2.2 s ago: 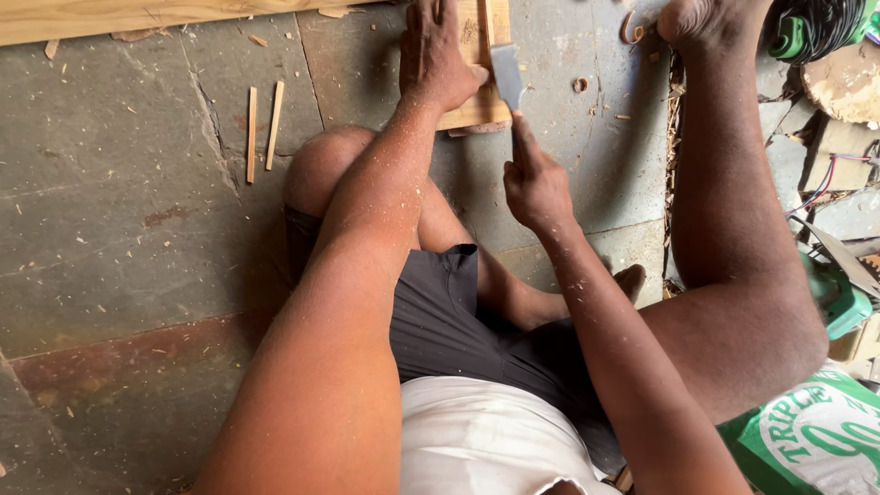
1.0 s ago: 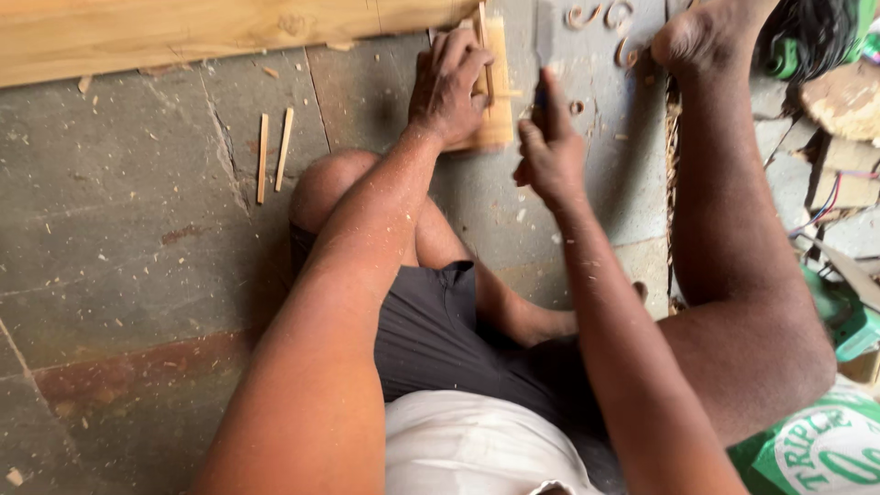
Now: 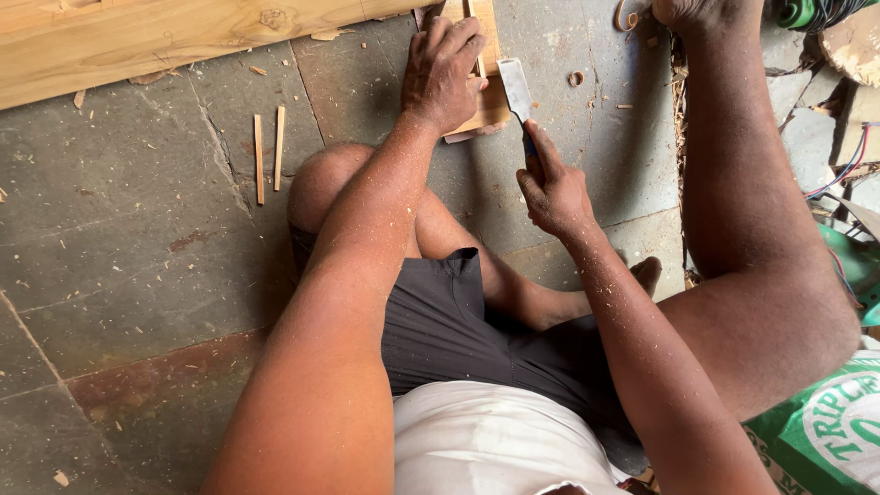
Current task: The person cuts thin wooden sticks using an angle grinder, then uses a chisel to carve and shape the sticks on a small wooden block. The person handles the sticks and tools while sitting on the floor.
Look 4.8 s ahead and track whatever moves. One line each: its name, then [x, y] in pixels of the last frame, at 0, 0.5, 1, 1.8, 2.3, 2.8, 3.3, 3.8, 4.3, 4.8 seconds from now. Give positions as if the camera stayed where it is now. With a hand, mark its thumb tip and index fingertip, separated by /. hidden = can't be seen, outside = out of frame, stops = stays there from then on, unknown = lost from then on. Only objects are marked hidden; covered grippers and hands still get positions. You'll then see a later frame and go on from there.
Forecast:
chisel with wooden handle and blue collar: [525, 127] [512, 131] [492, 64] [586, 119] [627, 98] [579, 111] [526, 142] [522, 130] [514, 102] [502, 111]
thin wooden stick: [476, 36] [477, 42] [482, 48] [489, 56] [489, 38] [468, 33] [478, 36] [478, 35] [477, 24] [474, 37]
left hand: [482, 83]/[482, 37] [476, 84]/[480, 24] [477, 89]/[443, 4] [465, 69]/[486, 17] [462, 64]/[465, 71] [477, 62]/[467, 64] [476, 98]/[484, 50] [478, 92]/[475, 19] [484, 92]/[456, 11] [484, 91]/[452, 8]
right hand: [521, 176]/[533, 119] [513, 179]/[517, 123] [496, 116]/[501, 60] [548, 170]/[575, 112] [564, 152]/[596, 94] [540, 164]/[561, 105] [517, 187]/[524, 133] [515, 174]/[521, 120] [511, 150]/[516, 96] [510, 153]/[513, 101]

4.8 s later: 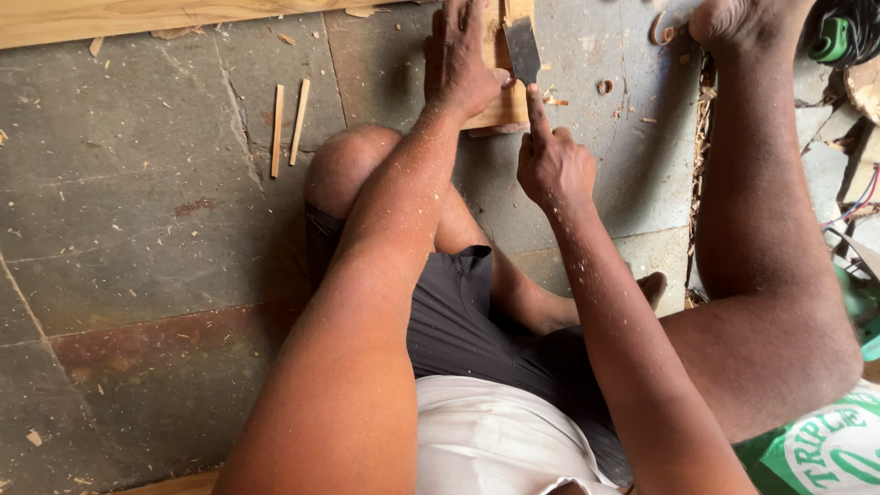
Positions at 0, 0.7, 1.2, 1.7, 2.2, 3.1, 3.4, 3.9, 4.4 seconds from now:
chisel with wooden handle and blue collar: [531, 89] [563, 47] [645, 93] [711, 84] stops
thin wooden stick: [502, 14] [502, 13] [501, 30] [438, 146] [512, 222] [534, 169] [609, 91] outside [669, 16]
left hand: [506, 73]/outside [498, 68]/outside [448, 27]/[456, 6] [380, 97]/[390, 74] [453, 155]/[488, 130] [500, 209]/[534, 162] [592, 86]/[611, 53] outside [633, 29]/[649, 12]
right hand: [527, 140]/[535, 85] [539, 94]/[571, 36] [619, 123]/[641, 107] [594, 92]/[585, 77] [534, 276]/[520, 239] [817, 209]/[788, 188] outside outside outside

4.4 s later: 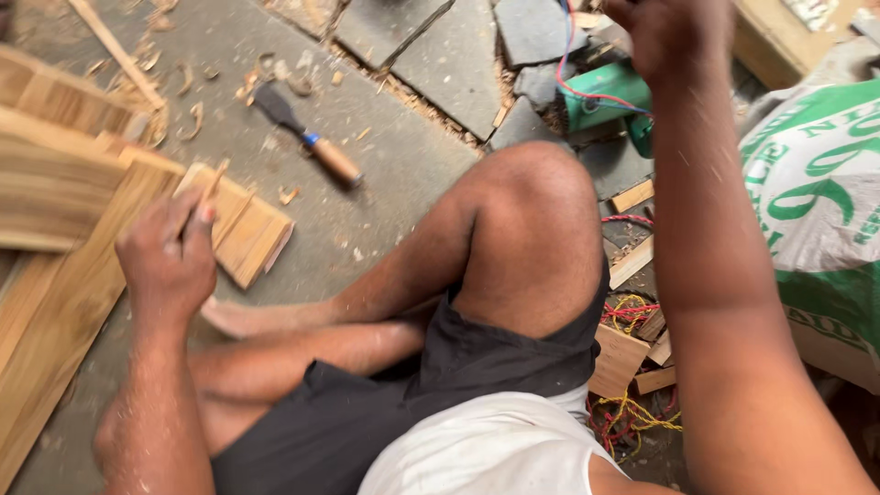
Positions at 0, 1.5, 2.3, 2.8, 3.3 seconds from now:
thin wooden stick: [212, 186] [285, 173] [295, 164] [300, 170] [242, 222]
green handheld power cutter (angle grinder): [612, 99] [332, 133] [320, 147] [329, 145] [530, 41]
left hand: [203, 212]/[200, 198] [283, 183]/[282, 190] [282, 190]/[286, 182] [301, 183]/[304, 190] [247, 238]/[235, 224]
right hand: outside/[624, 2] [406, 106]/[397, 96] [385, 127]/[383, 103] [395, 120]/[393, 102] [594, 12]/[591, 22]

